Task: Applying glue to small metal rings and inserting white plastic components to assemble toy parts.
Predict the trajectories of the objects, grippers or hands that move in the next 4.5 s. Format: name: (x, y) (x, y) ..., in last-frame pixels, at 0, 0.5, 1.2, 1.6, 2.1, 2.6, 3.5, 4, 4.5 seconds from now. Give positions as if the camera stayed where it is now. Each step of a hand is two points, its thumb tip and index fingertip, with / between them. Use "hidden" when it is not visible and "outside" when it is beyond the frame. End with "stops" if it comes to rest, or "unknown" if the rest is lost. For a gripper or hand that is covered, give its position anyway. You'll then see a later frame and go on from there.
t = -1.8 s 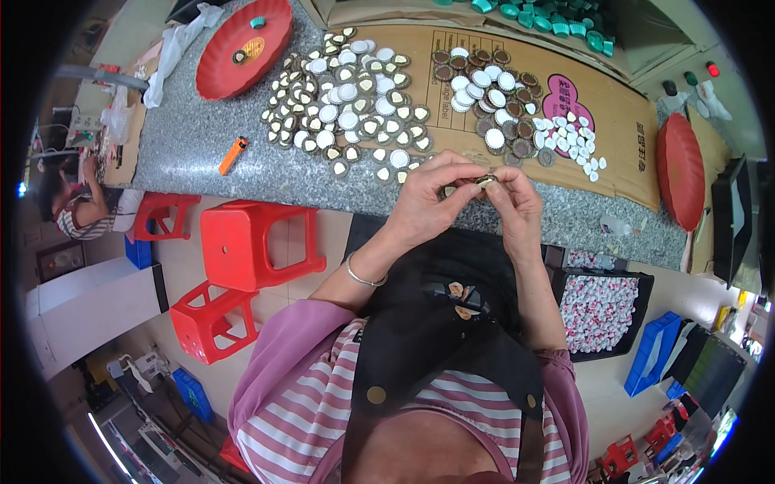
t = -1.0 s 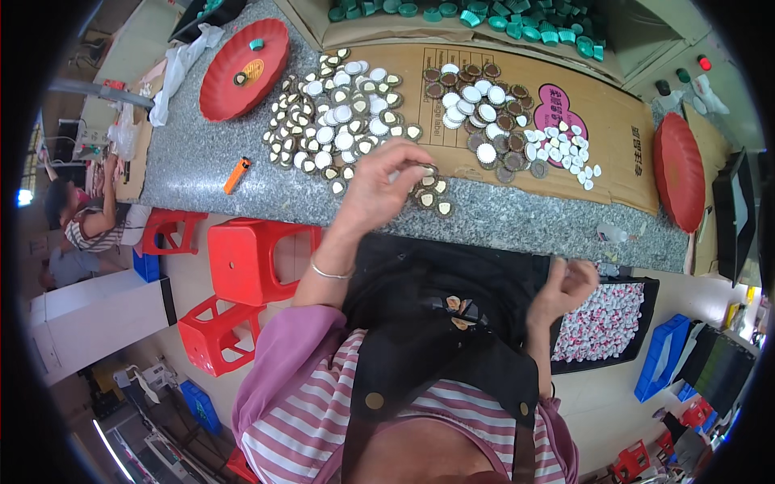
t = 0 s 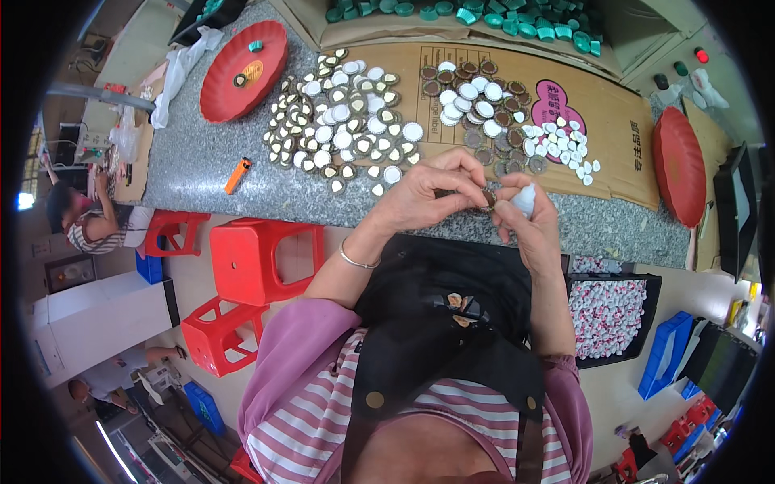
brown metal ring base with white back: (488, 198) (464, 191) (471, 196) (454, 177) (455, 178) (457, 182) stops
small translucent glue bottle: (523, 201) (508, 202) (509, 196) (546, 215) (544, 222) (516, 221) stops
left hand: (471, 198)/(481, 201) (453, 193)/(465, 180) (469, 212)/(478, 181) (444, 186)/(454, 160) (446, 188)/(456, 158) (446, 189)/(462, 166) stops
right hand: (499, 204)/(504, 182) (482, 198)/(493, 185) (489, 194)/(497, 175) (533, 227)/(553, 199) (529, 232)/(550, 211) (504, 229)/(522, 207) stops

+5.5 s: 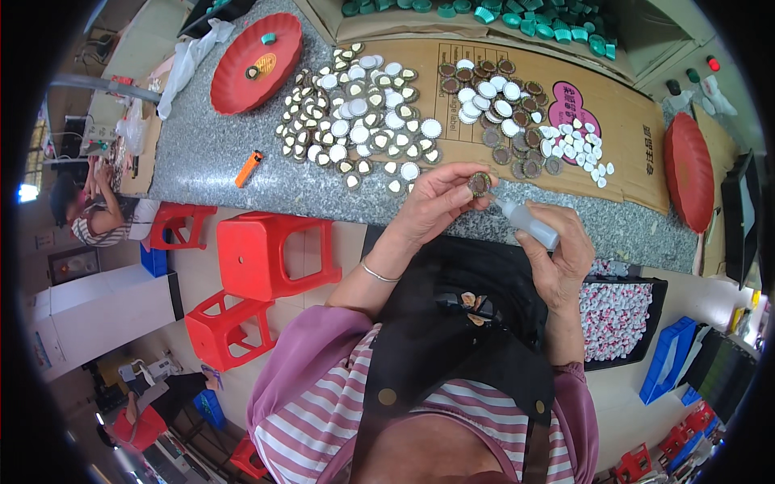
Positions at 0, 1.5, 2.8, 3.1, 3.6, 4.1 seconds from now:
brown metal ring base with white back: (480, 183) (489, 181) (482, 183) (490, 187) (495, 191) (496, 192)
small translucent glue bottle: (530, 224) (637, 228) stops
small white and gold insert: hidden hidden (537, 198) (500, 193) stops
left hand: (468, 189)/(483, 168) (474, 187)/(490, 164) (471, 192)/(486, 168) (481, 199)/(493, 174) (488, 203)/(497, 175) (490, 205)/(499, 179)
right hand: (517, 233)/(533, 211) (605, 219)/(616, 215) (542, 199)/(540, 189) (508, 194)/(504, 188) stops

